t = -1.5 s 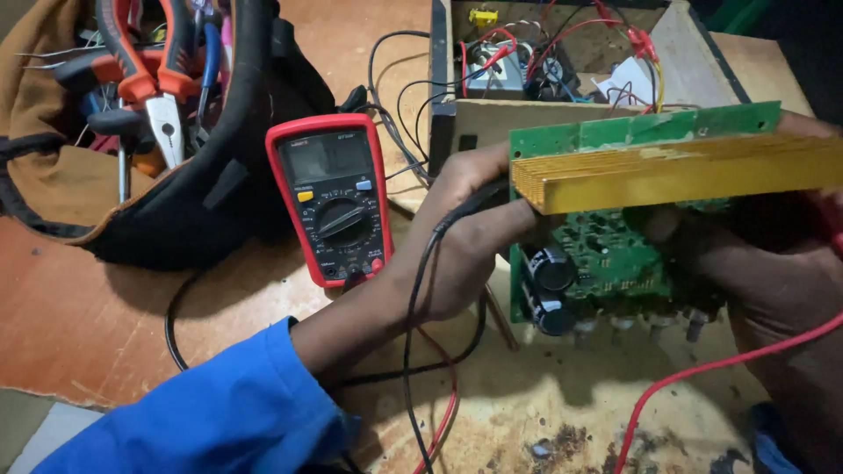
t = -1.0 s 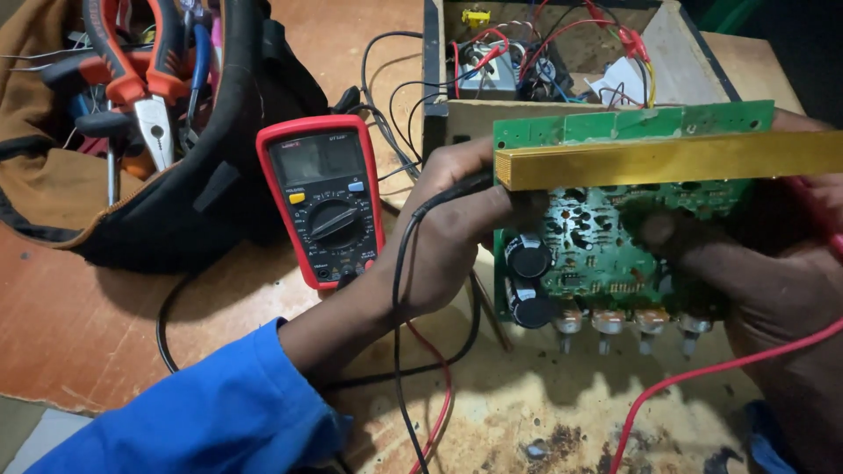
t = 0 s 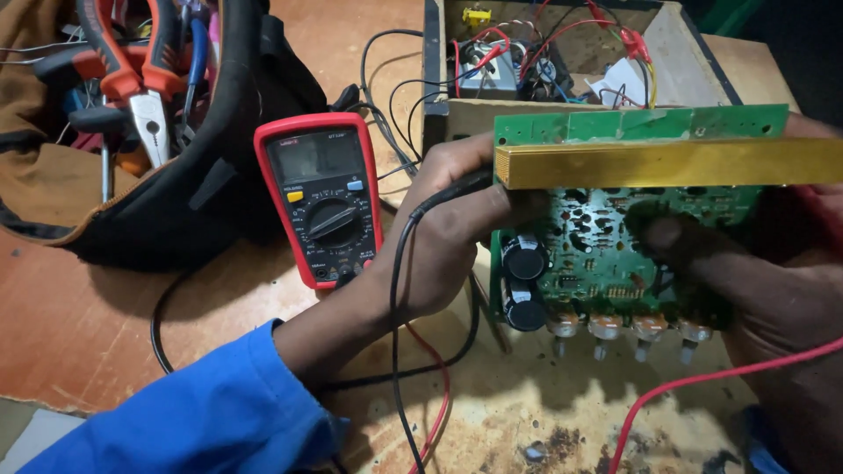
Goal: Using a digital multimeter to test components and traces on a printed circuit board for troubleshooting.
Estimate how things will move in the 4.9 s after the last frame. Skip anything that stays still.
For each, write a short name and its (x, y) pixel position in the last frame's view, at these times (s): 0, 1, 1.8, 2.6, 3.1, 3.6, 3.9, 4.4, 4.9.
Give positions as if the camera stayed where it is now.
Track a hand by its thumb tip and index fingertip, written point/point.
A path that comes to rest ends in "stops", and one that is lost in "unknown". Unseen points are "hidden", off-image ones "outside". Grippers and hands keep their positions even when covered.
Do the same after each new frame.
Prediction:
green circuit board with gold heatsink: (632, 217) (636, 221) (634, 226) (631, 227) (620, 217) (598, 208) (597, 197) (624, 189) (639, 183)
red multimeter probe: (819, 217) (818, 218) (817, 225) (813, 224) (797, 212) (728, 157) (780, 198) outside outside
black multimeter probe: (458, 188) (456, 181) (451, 177) (451, 179) (448, 175) (402, 183) (388, 182) (457, 176) (470, 178)
left hand: (537, 194)/(573, 163) (535, 193)/(561, 159) (527, 191)/(561, 158) (525, 189)/(563, 159) (517, 185)/(537, 184) (507, 178)/(524, 171) (490, 190)/(496, 187) (518, 194)/(532, 174) (520, 201)/(509, 173)
right hand: (644, 225)/(733, 106) (651, 232)/(777, 143) (664, 241)/(718, 124) (663, 240)/(725, 134) (690, 214)/(709, 176) (740, 161)/(714, 143) (734, 165)/(718, 204) (754, 163)/(747, 156) (784, 163)/(771, 141)

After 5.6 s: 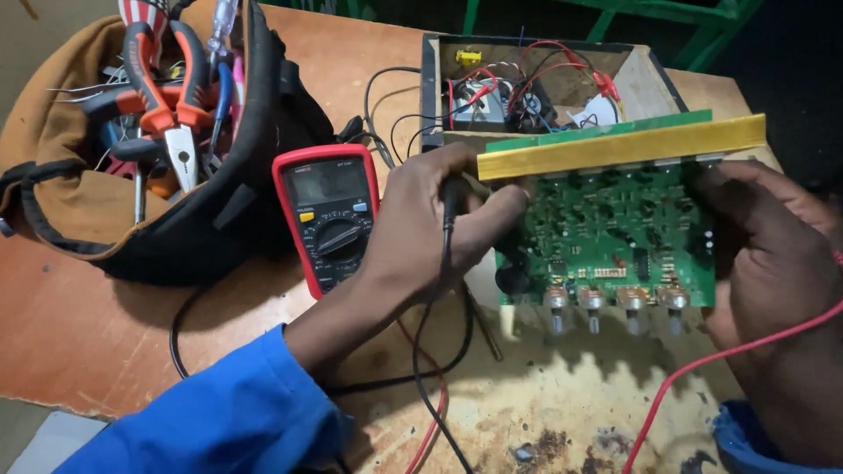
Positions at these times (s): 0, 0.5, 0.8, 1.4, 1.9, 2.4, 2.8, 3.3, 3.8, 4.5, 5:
green circuit board with gold heatsink: (609, 215) (601, 216) (609, 217) (622, 214) (644, 216) (573, 211) (586, 204) (576, 212) (560, 215) (517, 149) (482, 109)
red multimeter probe: (838, 257) (824, 252) (822, 250) (818, 247) (815, 244) (686, 316) (670, 328) (627, 334) (710, 212) (717, 242) (591, 279)
black multimeter probe: (449, 200) (428, 189) (433, 193) (436, 195) (444, 196) (465, 196) (476, 204) (480, 214) (465, 205) (438, 188) (423, 206)
left hand: (527, 186)/(499, 209) (512, 154)/(496, 169) (516, 163)/(496, 169) (528, 182)/(511, 171) (542, 202)/(527, 144) (516, 287)/(539, 107) (520, 301)/(532, 121) (528, 281)/(530, 129) (504, 249)/(536, 140) (515, 235)/(472, 51) (528, 241)/(381, 39)
right hand: (705, 182)/(704, 176) (699, 183)/(692, 185) (710, 183)/(699, 188) (733, 178)/(726, 183) (743, 223)/(751, 195) (592, 320)/(623, 254) (592, 300)/(598, 275) (555, 323)/(568, 296) (631, 198)/(659, 157) (651, 176)/(629, 200) (591, 248)/(525, 270)

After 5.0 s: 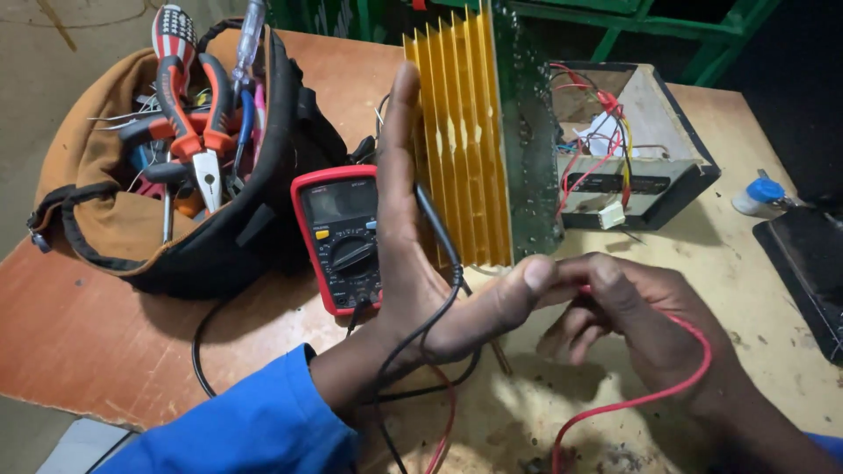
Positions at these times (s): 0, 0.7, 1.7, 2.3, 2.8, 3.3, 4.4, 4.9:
green circuit board with gold heatsink: (490, 138) (553, 182) (549, 231) stops
red multimeter probe: (599, 294) (717, 289) (694, 243) (710, 239) (757, 215) (711, 255) (663, 276) (684, 303)
black multimeter probe: (436, 226) (416, 199) (460, 221) (470, 234) (442, 297) (636, 369) (625, 305) (615, 291)
left hand: (534, 261)/(397, 75) (525, 204)/(446, 143) (516, 217)/(473, 199) (517, 185)/(476, 131) (488, 228)/(499, 143) (643, 380)/(644, 384) (627, 356)/(638, 337) (617, 341)/(632, 319)
right hand: (598, 263)/(534, 284) (625, 237)/(615, 221) (634, 218)/(627, 203) (644, 205)/(637, 207) (761, 163)/(684, 195) (724, 222)/(688, 198) (685, 292)/(668, 269) (668, 307)/(665, 292)

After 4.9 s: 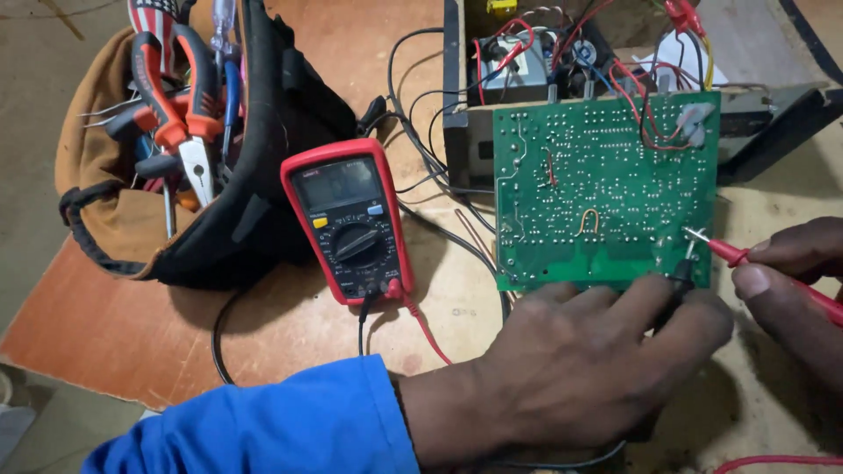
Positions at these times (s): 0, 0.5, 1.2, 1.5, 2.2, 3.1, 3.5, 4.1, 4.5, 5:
red multimeter probe: (777, 276) (802, 280) (796, 303) (799, 309) (783, 290) (790, 318) (784, 313) (777, 317) (822, 331) (803, 322)
black multimeter probe: (681, 279) (658, 271) (656, 273) (653, 271) (651, 267) (255, 308) (268, 271) (310, 254) (342, 248) (338, 231)
left hand: (681, 343)/(703, 316) (666, 348)/(672, 313) (667, 349)/(655, 324) (646, 358)/(655, 324) (655, 364)/(655, 320) (293, 245)/(269, 236) (301, 231)/(284, 224) (345, 218)/(320, 224) (422, 204)/(332, 219) (423, 194)/(340, 205)
right hand: (754, 282)/(752, 262) (773, 275)/(772, 249) (746, 283)/(746, 270) (721, 276)/(737, 270) (729, 275)/(742, 270) (726, 284)/(724, 288) (721, 287)/(713, 282) (722, 294)/(713, 288) (758, 301)/(740, 301) (743, 294)/(730, 296)

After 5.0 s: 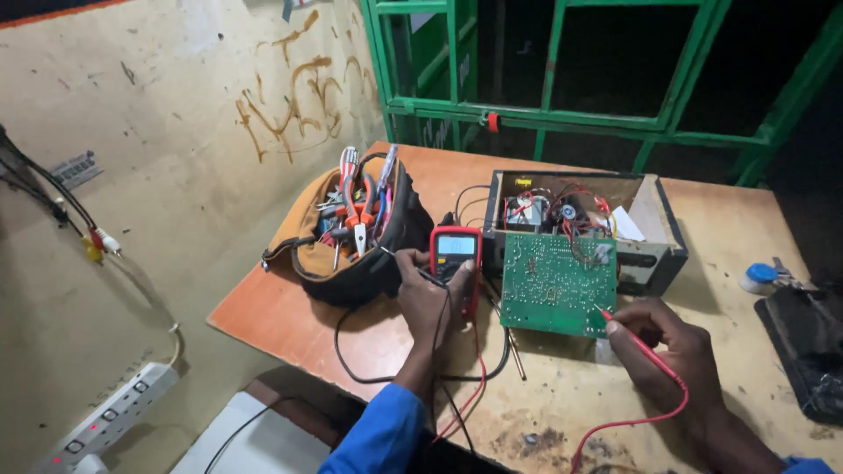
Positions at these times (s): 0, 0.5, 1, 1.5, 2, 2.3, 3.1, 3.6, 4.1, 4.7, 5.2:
red multimeter probe: (640, 345) (651, 340) (641, 337) (631, 343) (630, 346) (629, 347) (620, 347) (623, 340) (630, 343) stops
black multimeter probe: (424, 274) (399, 282) (559, 303) (557, 310) (558, 312) (557, 313) (563, 317) (562, 317) (561, 318) (565, 314) (567, 310)
left hand: (468, 262)/(427, 263) (415, 279)/(395, 251) (556, 332)/(564, 312) (558, 333)/(556, 318) (551, 344)/(554, 324) (555, 335)/(548, 330) (571, 353)/(557, 333) (568, 330)/(559, 328) (564, 337)/(553, 333) (566, 340)/(559, 326) (565, 341)/(565, 323)
right hand: (612, 328)/(611, 332) (622, 320)/(621, 308) (602, 316)/(605, 309) (597, 330)/(599, 325) (595, 332)/(599, 328) (594, 332)/(598, 330) (589, 329)/(590, 330) (589, 322)/(587, 321) (597, 324)/(595, 321) stops

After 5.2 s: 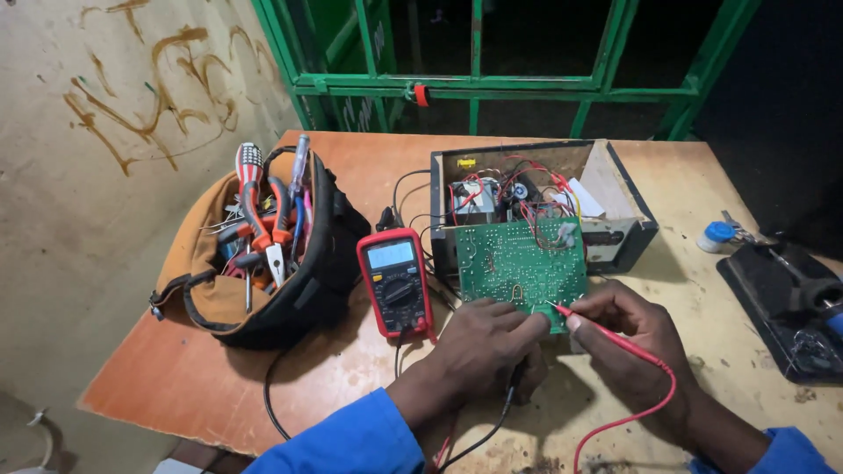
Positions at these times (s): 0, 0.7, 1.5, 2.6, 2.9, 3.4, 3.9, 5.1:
left hand: (538, 349)/(536, 329) (538, 361)/(530, 340) (542, 330)/(526, 337) (539, 337)/(530, 338) (538, 350)/(521, 348) (547, 362)/(537, 332) (528, 361)/(531, 332) (522, 354)/(527, 334)
right hand: (570, 322)/(571, 321) (572, 324)/(573, 319) (574, 339)/(575, 331) (570, 327)/(567, 323) (568, 330)/(570, 325) (569, 333)/(564, 324) (572, 337)/(565, 320) (572, 344)/(570, 327)

